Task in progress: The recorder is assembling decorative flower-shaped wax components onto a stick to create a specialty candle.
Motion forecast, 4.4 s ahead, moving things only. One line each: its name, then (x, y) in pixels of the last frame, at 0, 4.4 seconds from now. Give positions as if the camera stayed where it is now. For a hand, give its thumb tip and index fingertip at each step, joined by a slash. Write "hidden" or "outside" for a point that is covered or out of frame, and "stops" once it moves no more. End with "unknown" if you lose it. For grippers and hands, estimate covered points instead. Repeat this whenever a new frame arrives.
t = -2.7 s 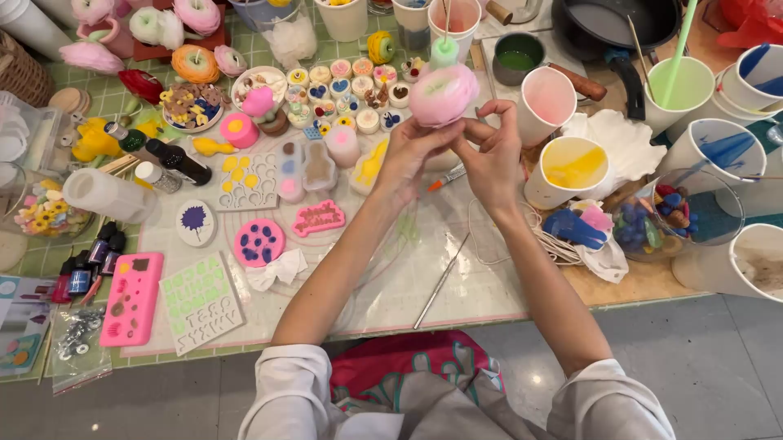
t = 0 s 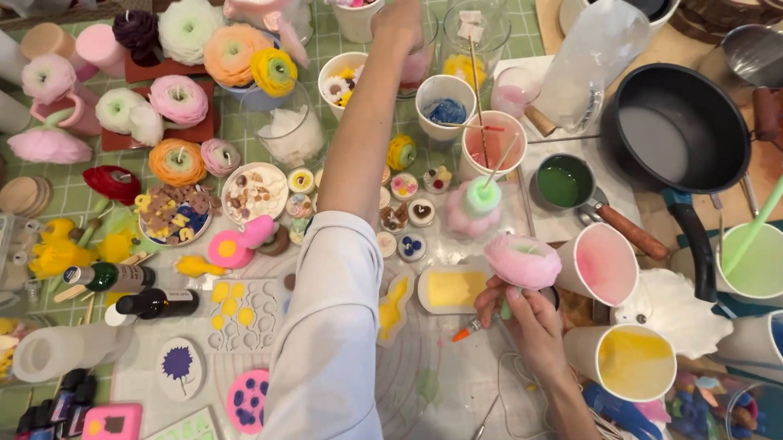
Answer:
left hand: (452, 92)/(458, 76) (409, 38)/(412, 26)

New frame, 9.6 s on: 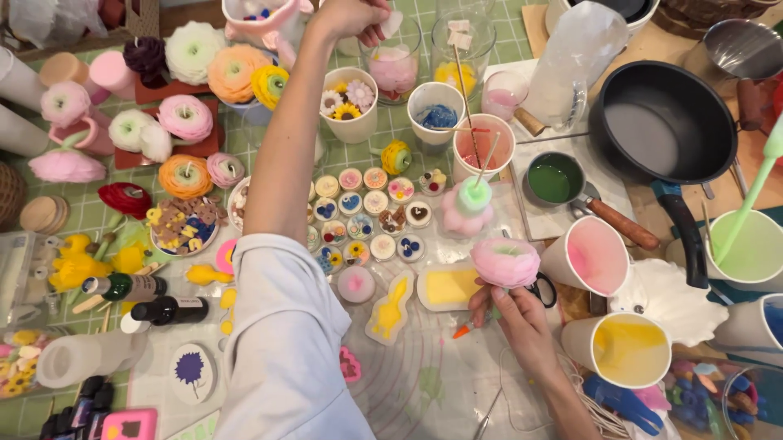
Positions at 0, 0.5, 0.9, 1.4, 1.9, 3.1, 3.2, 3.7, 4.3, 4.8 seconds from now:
pink wax flower with green stem: (505, 264) (517, 257) (514, 261) (535, 282) (513, 242) hidden hidden (510, 230) (510, 239) (507, 254)
thin pale pink wax petal: (390, 23) (430, 126) (502, 309) (496, 344) (549, 244) hidden hidden (560, 111) (510, 233) hidden
left hand: (386, 12)/(389, 17) (422, 122)/(424, 122) (493, 325)/(483, 321) (471, 345)/(482, 322) (530, 245)/(552, 226) (554, 124)/(565, 123) (554, 123)/(565, 122) (568, 99)/(575, 96) (498, 227)/(494, 217) (500, 274)/(534, 249)
right hand: (500, 289)/(477, 285) (502, 285)/(488, 278) (500, 304)/(486, 304) (518, 313)/(503, 305) (502, 273)/(492, 264) (503, 269)/(485, 264) (504, 269)/(484, 263) (500, 265)/(496, 258) (510, 281)/(501, 257) (506, 295)/(505, 270)

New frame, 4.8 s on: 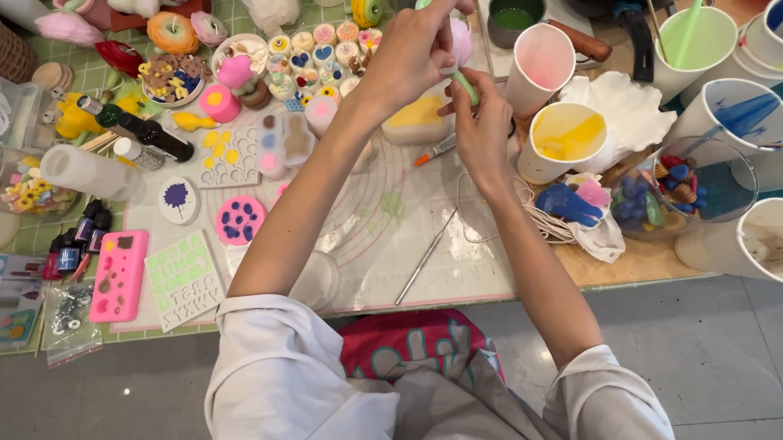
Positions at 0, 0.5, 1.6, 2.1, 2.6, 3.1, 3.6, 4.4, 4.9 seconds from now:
pink wax flower with green stem: (456, 44) (460, 48) (454, 43) (458, 42) (456, 41) (456, 42) (476, 33) (465, 37) (486, 45)
left hand: (448, 57)/(468, 8) (449, 57)/(476, 12) (460, 68)/(444, 12) (463, 71)/(443, 16) (457, 73)/(440, 18) (462, 78)/(443, 18) (447, 70)/(390, 17) (459, 82)/(456, 70) (464, 91)/(450, 69)
right hand: (455, 83)/(457, 69) (458, 83)/(461, 71) (469, 83)/(469, 64) (471, 90)/(479, 63) (468, 93)/(479, 68) (468, 95)/(479, 68) (476, 90)/(507, 52) (459, 94)/(479, 72) (465, 97)/(492, 77)

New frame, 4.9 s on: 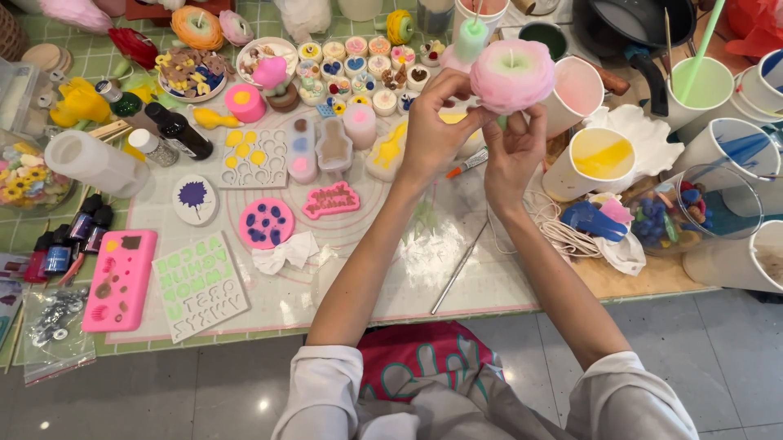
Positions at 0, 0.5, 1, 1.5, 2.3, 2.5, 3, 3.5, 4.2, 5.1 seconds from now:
pink wax flower with green stem: (513, 76) (519, 92) (511, 107) (504, 99) (481, 84) (501, 72) (500, 83) (475, 120) (456, 108) (437, 106)
small pale green wax leaf: (426, 214) (426, 214) (426, 214) (426, 214) (426, 214) (426, 214) (426, 214) (426, 214) (426, 214) (406, 174)
left hand: (493, 112)/(481, 92) (474, 111)/(458, 89) (486, 135)/(471, 90) (491, 144)/(471, 62) (470, 98)/(459, 64) (463, 100)/(431, 44) (477, 111)/(463, 78) (402, 188)/(407, 183) (405, 208)/(402, 196) (400, 164)/(400, 154)
right hand: (487, 118)/(512, 103) (482, 116)/(473, 111) (482, 130)/(471, 129) (480, 121)/(475, 116) (481, 117)/(453, 120) (503, 101)/(463, 97) (507, 106)/(464, 104) (480, 100)/(471, 110) (448, 116)/(437, 126) (414, 165)/(424, 141)

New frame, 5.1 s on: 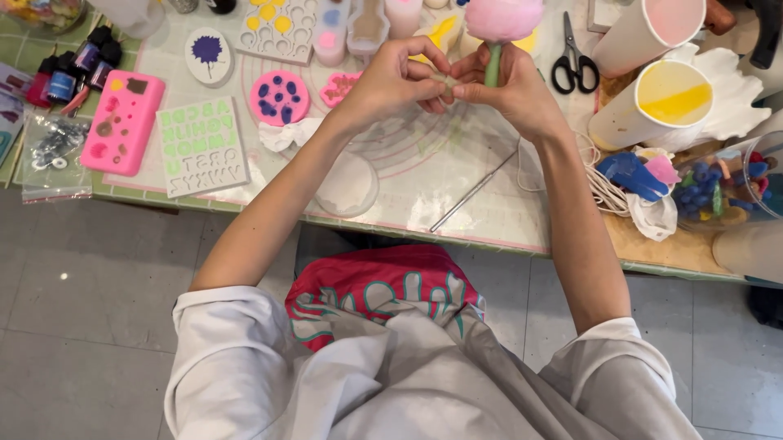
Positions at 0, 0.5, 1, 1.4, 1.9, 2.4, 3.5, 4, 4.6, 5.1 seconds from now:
pink wax flower with green stem: (503, 18) (501, 16) (500, 22) (508, 23) (529, 28) (550, 19) (548, 24) (571, 3) (580, 2) (601, 2)
small pale green wax leaf: (448, 90) (448, 85) (445, 82) (448, 81) (451, 61) (459, 57) (465, 62) (477, 56) (467, 27) hidden
left hand: (443, 83)/(445, 72) (449, 96)/(443, 90) (437, 72)/(436, 79) (443, 64)/(438, 79) (437, 54)/(442, 65) (441, 51)/(448, 64) (460, 57)/(458, 60) (468, 65)/(484, 42) (459, 31)/(457, 40) (482, 78)/(461, 88)
right hand: (457, 88)/(476, 61) (462, 86)/(481, 64) (462, 86)/(482, 75) (461, 79)/(489, 78) (464, 70)/(470, 55) (481, 56)/(484, 43) (472, 72)/(477, 61) (495, 59)/(526, 56) (498, 57)/(530, 56) (521, 44)/(547, 48)

